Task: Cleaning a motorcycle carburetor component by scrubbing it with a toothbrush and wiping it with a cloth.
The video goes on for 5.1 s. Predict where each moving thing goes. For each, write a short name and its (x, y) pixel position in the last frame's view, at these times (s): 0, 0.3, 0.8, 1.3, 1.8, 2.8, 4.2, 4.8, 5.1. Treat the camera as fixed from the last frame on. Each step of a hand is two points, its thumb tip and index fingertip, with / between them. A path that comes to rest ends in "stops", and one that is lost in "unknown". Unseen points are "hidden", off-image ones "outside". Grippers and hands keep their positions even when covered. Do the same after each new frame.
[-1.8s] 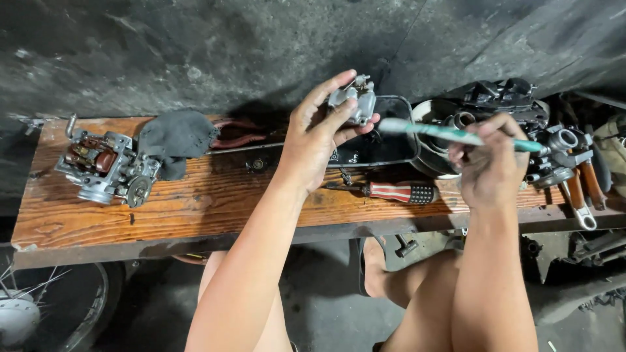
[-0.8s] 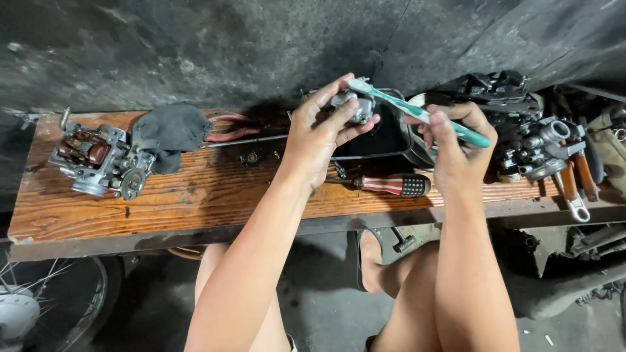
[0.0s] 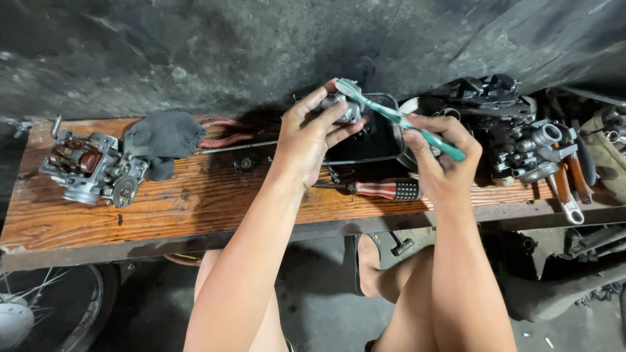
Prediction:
green and white toothbrush: (401, 119) (417, 120) (417, 122) (403, 120) (405, 117) (423, 143) (417, 115) (413, 121) (411, 131)
left hand: (345, 101)/(338, 80) (345, 103)/(339, 78) (344, 103)/(338, 76) (346, 102)/(339, 75) (345, 102)/(338, 75) (346, 107)/(328, 80) (364, 121)/(338, 85) (362, 119)/(336, 93) (352, 118)/(335, 93)
right hand: (401, 130)/(410, 122) (442, 114)/(429, 123) (437, 120)/(423, 122) (411, 130)/(413, 120) (414, 124)/(414, 114) (434, 131)/(428, 139) (444, 118)/(437, 118) (442, 122)/(433, 121) (430, 128)/(427, 135)

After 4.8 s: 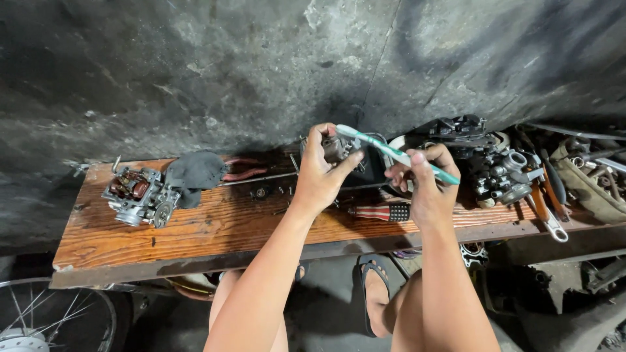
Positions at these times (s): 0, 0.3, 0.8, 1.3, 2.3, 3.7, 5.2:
green and white toothbrush: (397, 154) (395, 162) (388, 162) (400, 158) (406, 166) (403, 163) (396, 162)
left hand: (356, 155)/(334, 135) (347, 154)/(333, 135) (336, 161)/(326, 137) (352, 144)/(335, 127) (353, 151)/(335, 143) (350, 163)/(334, 119) (325, 142)/(336, 131)
right hand: (419, 153)/(413, 154) (410, 159)/(409, 165) (392, 161)/(395, 166) (411, 149)/(408, 159) (410, 152)/(404, 162) (415, 153)/(414, 167) (404, 163)/(407, 165)

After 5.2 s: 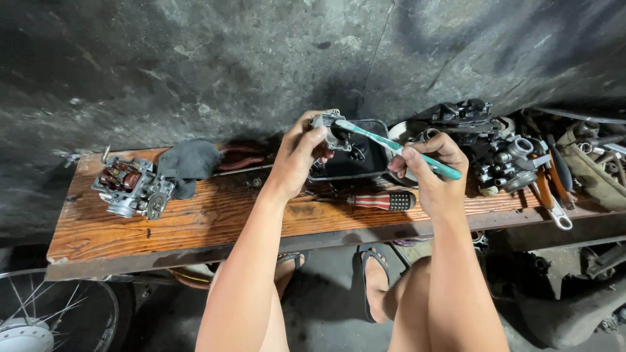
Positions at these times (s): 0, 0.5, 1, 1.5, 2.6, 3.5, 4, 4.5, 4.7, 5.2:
silver metal carburetor float bowl: (333, 130) (322, 137) (320, 137) (321, 128) (344, 123) (331, 117) (327, 117) (327, 119) (333, 123) (336, 124)
green and white toothbrush: (397, 149) (392, 150) (392, 149) (396, 161) (395, 150) (396, 151) (387, 149) (393, 136) (390, 133) (387, 137)
left hand: (322, 128)/(334, 117) (305, 113)/(336, 134) (301, 114)/(336, 130) (301, 127)/(318, 109) (355, 152)/(329, 105) (338, 144)/(314, 113) (335, 141)/(308, 107) (339, 136)/(307, 106) (344, 142)/(315, 106) (341, 142)/(325, 105)
right hand: (405, 150)/(409, 152) (406, 149)/(409, 151) (410, 149)/(413, 152) (404, 153)/(408, 162) (411, 146)/(415, 153) (412, 145)/(414, 156) (389, 153)/(398, 152) (412, 141)/(415, 142) (403, 139)/(407, 140) (405, 143)/(407, 146)

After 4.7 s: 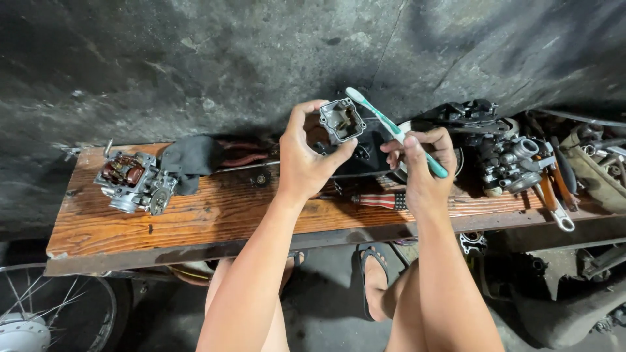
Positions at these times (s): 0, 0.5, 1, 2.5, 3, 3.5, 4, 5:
silver metal carburetor float bowl: (341, 120) (344, 122) (342, 130) (329, 128) (342, 130) (337, 127) (330, 123) (331, 123)
green and white toothbrush: (397, 132) (395, 136) (386, 143) (406, 151) (407, 137) (404, 140) (404, 146) (403, 147)
left hand: (352, 140)/(323, 103) (349, 140)/(333, 102) (333, 138)/(351, 133) (334, 151)/(335, 101) (345, 152)/(335, 104) (346, 148)/(332, 104) (342, 145)/(326, 102) (349, 142)/(325, 103)
right hand: (411, 138)/(414, 139) (413, 142)/(415, 145) (408, 143)/(410, 147) (414, 134)/(411, 147) (425, 133)/(421, 135) (421, 133)/(417, 140) (425, 134)/(428, 148) (430, 142)/(429, 149)

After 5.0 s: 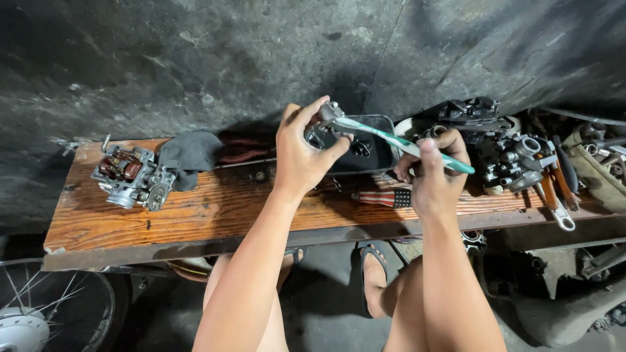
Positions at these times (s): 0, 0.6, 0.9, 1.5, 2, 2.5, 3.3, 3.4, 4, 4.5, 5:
silver metal carburetor float bowl: (332, 119) (337, 121) (336, 122) (340, 123) (355, 131) (345, 136) (318, 135) (312, 136) (295, 133) (282, 138) (302, 213)
green and white toothbrush: (404, 145) (406, 137) (400, 148) (383, 162) stops
dark gray cloth: (189, 154) (189, 154) (189, 154) (189, 154) (189, 154) (189, 154) (180, 155) (178, 151) (183, 119) (189, 149) (256, 277)
left hand: (349, 138)/(326, 99) (349, 132)/(336, 105) (348, 134)/(322, 95) (346, 138)/(340, 106) (350, 156)/(358, 113) (319, 130)/(321, 98) (248, 162)/(222, 131) (232, 146)/(217, 136) (212, 130)/(194, 110) (219, 189)/(218, 146) (270, 257)/(270, 231)
right hand: (431, 140)/(430, 146) (426, 133)/(426, 139) (398, 138)/(402, 146) (412, 137)/(432, 131) (374, 144)/(375, 134) (358, 147)/(359, 141) (334, 141)/(340, 138) (327, 141)/(333, 138) (309, 139)/(317, 134) (300, 145)/(308, 139) (320, 219)/(330, 213)

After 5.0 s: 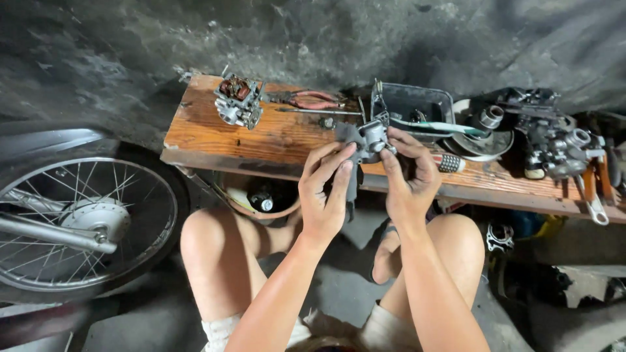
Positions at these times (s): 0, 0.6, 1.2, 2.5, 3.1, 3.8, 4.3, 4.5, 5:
silver metal carburetor float bowl: (374, 138) (354, 167) (365, 174) (349, 172) (328, 132) (322, 127) (319, 129) (319, 131) (342, 151)
dark gray cloth: (350, 154) (338, 171) (344, 180) (395, 172) (414, 110) (409, 83) (394, 83) (383, 116) (362, 152)
left hand: (346, 164)/(350, 143) (332, 168)/(336, 155) (346, 163)/(346, 152) (345, 176)/(349, 169) (332, 139)/(336, 127) (329, 135)/(324, 129) (325, 133)/(319, 118) (323, 136)/(322, 133) (350, 159)/(347, 150)
right hand: (383, 149)/(392, 146) (361, 180)/(368, 176) (381, 176)/(383, 173) (420, 156)/(411, 151) (403, 102)/(402, 89) (408, 67)/(421, 86) (408, 77)/(392, 61) (385, 105)/(379, 104) (366, 162)/(363, 149)

